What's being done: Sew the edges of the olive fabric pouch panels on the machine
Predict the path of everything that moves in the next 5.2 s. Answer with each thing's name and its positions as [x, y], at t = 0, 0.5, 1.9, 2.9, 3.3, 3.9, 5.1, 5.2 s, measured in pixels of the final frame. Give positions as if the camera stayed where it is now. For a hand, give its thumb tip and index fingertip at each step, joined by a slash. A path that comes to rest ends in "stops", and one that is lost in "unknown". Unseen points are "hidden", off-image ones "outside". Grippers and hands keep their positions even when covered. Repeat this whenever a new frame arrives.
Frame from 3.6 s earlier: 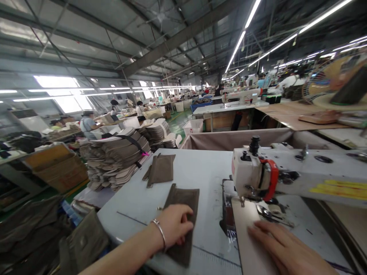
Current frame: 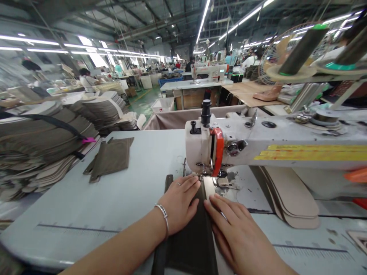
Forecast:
olive zippered pouch panel: [186, 225] [184, 221] [183, 207] [184, 202] [184, 194] [182, 178] [183, 162] [182, 162]
beige rounded panel: [213, 225] [212, 220] [210, 213] [211, 209] [210, 198] [208, 186] [208, 181] [208, 181]
left hand: [197, 202]/[203, 186] [198, 217]/[203, 194] [198, 163]/[203, 162] [198, 249]/[207, 248] [201, 235]/[206, 233] [199, 212]/[204, 207] [198, 192]/[204, 187] [198, 191]/[204, 186]
right hand: [219, 226]/[206, 206] [216, 225]/[206, 206] [213, 223]/[204, 203] [220, 250]/[209, 236] [220, 243]/[208, 227] [214, 223]/[205, 207] [207, 207]/[203, 185] [207, 207]/[203, 185]

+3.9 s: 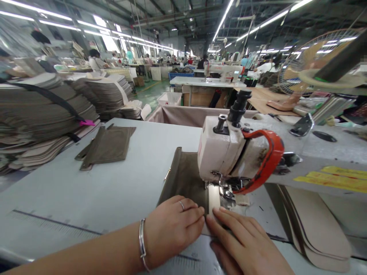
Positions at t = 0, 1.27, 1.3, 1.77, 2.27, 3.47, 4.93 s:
olive zippered pouch panel: [185, 182] [187, 162] [187, 162] [186, 161] [186, 160] hidden hidden
beige rounded panel: [214, 196] [214, 189] [214, 189] [211, 189] [211, 188] hidden hidden
beige rounded panel: [318, 220] [318, 220] [318, 220] [318, 220] [318, 220] [318, 220] [210, 235]
left hand: [202, 226]/[207, 220] [201, 200]/[208, 195] [201, 199]/[208, 194] [200, 194]/[206, 195] [198, 191]/[209, 190] [188, 194]/[198, 179] [200, 212]/[211, 200]
right hand: [219, 243]/[209, 220] [209, 220]/[208, 193] stops

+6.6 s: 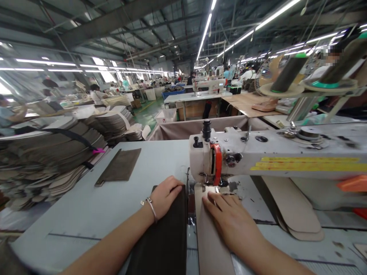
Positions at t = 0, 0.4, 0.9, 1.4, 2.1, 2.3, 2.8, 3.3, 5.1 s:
olive zippered pouch panel: [162, 235] [178, 235] [182, 231] [188, 230] [188, 235] [189, 238] [188, 231] [189, 225] [186, 225]
beige rounded panel: [213, 233] [217, 238] [216, 237] [219, 236] [219, 249] [220, 246] [216, 233] [218, 232] [217, 229]
left hand: [181, 187]/[184, 189] [198, 192]/[202, 191] [201, 190]/[203, 192] [199, 190]/[203, 189] outside [203, 236]/[210, 226] [201, 213]/[207, 199] [211, 254]/[211, 223] [206, 271]/[211, 269]
right hand: [217, 212]/[204, 199] [217, 211]/[206, 197] [217, 211]/[206, 194] [217, 211]/[206, 196] [221, 238]/[209, 217] [221, 239]/[209, 218] [223, 235]/[209, 216] [231, 240]/[213, 221] unknown

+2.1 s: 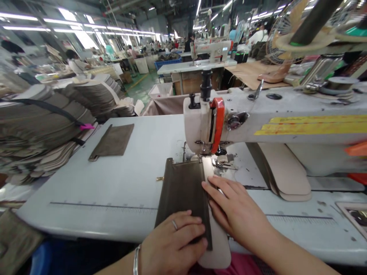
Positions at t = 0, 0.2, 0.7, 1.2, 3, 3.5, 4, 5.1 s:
olive zippered pouch panel: [183, 200] [184, 202] [183, 197] [184, 192] [182, 192] [181, 183] [181, 169] [182, 151]
beige rounded panel: [212, 210] [213, 207] [210, 196] [212, 196] [211, 194] [210, 185] [209, 174] [207, 164]
left hand: [201, 251]/[210, 246] [197, 200]/[205, 192] [197, 182]/[203, 170] [205, 214]/[206, 189] [199, 227]/[204, 224] [203, 218]/[205, 216] [201, 200]/[205, 200] [201, 181]/[205, 177]
right hand: [214, 201]/[204, 185] [215, 202]/[204, 185] [217, 199]/[204, 184] [224, 202]/[208, 188] unknown

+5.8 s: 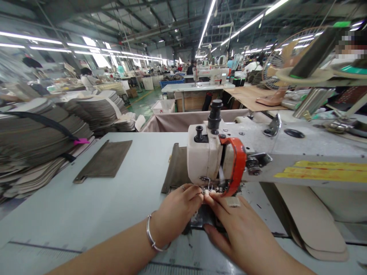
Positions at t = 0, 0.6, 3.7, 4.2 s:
olive zippered pouch panel: [105, 160] [105, 160] [121, 211] [147, 248]
beige rounded panel: [313, 215] [313, 215] [209, 233] [210, 243]
left hand: [201, 204]/[206, 201] [196, 199]/[204, 197] [136, 184]/[137, 179] [165, 191]/[170, 193]
right hand: [212, 223]/[205, 197] [210, 218]/[204, 194] [224, 225]/[208, 219] [216, 220]/[202, 205]

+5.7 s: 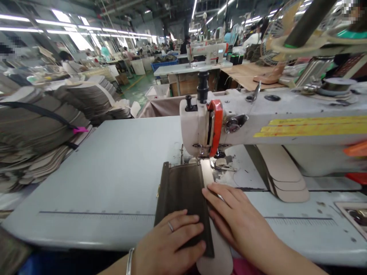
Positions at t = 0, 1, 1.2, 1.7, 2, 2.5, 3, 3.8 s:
olive zippered pouch panel: [183, 205] [182, 204] [182, 204] [180, 195] [180, 191] [180, 177] [180, 166] [179, 153]
beige rounded panel: [213, 214] [209, 201] [209, 200] [209, 193] [208, 188] [207, 179] [206, 173] [206, 168]
left hand: [195, 258]/[206, 249] [198, 187]/[200, 170] [197, 187]/[201, 172] [195, 235]/[205, 226] unknown
right hand: [216, 212]/[204, 194] [215, 206]/[203, 191] [215, 207]/[204, 192] [214, 209]/[205, 197] [216, 207]/[205, 196] [214, 210]/[205, 197] [216, 207]/[205, 196] [208, 197]/[201, 179]

